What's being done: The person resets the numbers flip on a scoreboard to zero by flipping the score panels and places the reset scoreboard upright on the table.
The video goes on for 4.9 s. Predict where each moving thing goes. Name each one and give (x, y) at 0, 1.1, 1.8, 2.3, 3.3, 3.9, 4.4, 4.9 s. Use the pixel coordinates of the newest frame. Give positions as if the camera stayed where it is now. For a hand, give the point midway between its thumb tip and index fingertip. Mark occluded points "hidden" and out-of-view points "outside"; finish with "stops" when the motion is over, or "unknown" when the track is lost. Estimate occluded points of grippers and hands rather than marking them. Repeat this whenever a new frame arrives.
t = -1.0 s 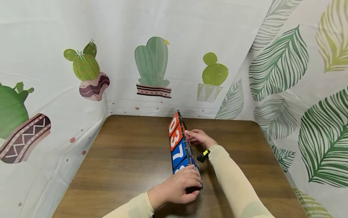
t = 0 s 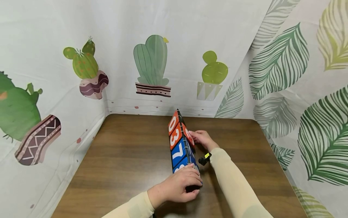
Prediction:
right hand: (186, 133) (192, 132) (194, 129) (196, 128) (201, 122) (195, 115) (180, 115) (168, 121)

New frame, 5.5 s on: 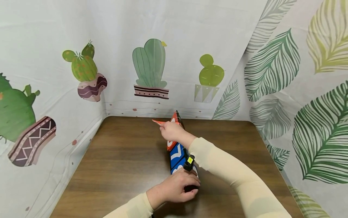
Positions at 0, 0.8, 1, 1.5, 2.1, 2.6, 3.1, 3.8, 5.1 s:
right hand: (157, 129) (161, 140) (163, 141) (167, 144) (168, 129) (182, 131) (182, 137) stops

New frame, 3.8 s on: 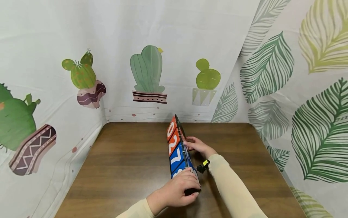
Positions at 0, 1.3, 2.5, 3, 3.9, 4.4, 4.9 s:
right hand: (181, 140) (182, 139) (187, 140) (186, 139) (193, 133) (194, 121) (176, 119)

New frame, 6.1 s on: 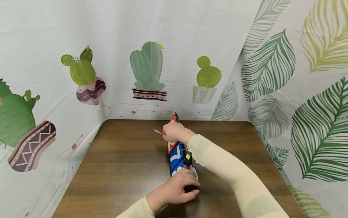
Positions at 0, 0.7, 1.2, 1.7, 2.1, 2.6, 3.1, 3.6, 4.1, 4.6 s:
right hand: (161, 137) (169, 140) (166, 133) (181, 130) (182, 137) (182, 138) (184, 138) (192, 137) (191, 136) (197, 123)

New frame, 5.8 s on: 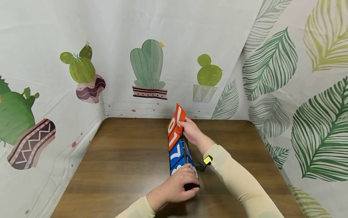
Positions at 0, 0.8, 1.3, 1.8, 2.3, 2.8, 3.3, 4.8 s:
left hand: (195, 186) (195, 186) (195, 187) (195, 186) (195, 186) (195, 186) (194, 178) (173, 117)
right hand: (174, 118) (163, 131) (165, 140) (163, 140) (158, 132) (165, 123) (177, 125) (186, 149)

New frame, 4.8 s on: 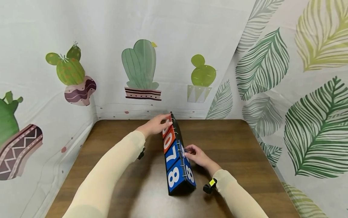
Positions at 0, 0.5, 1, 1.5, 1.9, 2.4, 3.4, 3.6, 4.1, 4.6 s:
right hand: (181, 151) (182, 153) (181, 153) (181, 152) (181, 152) (187, 152) (188, 154) (188, 153) (186, 154) (193, 149)

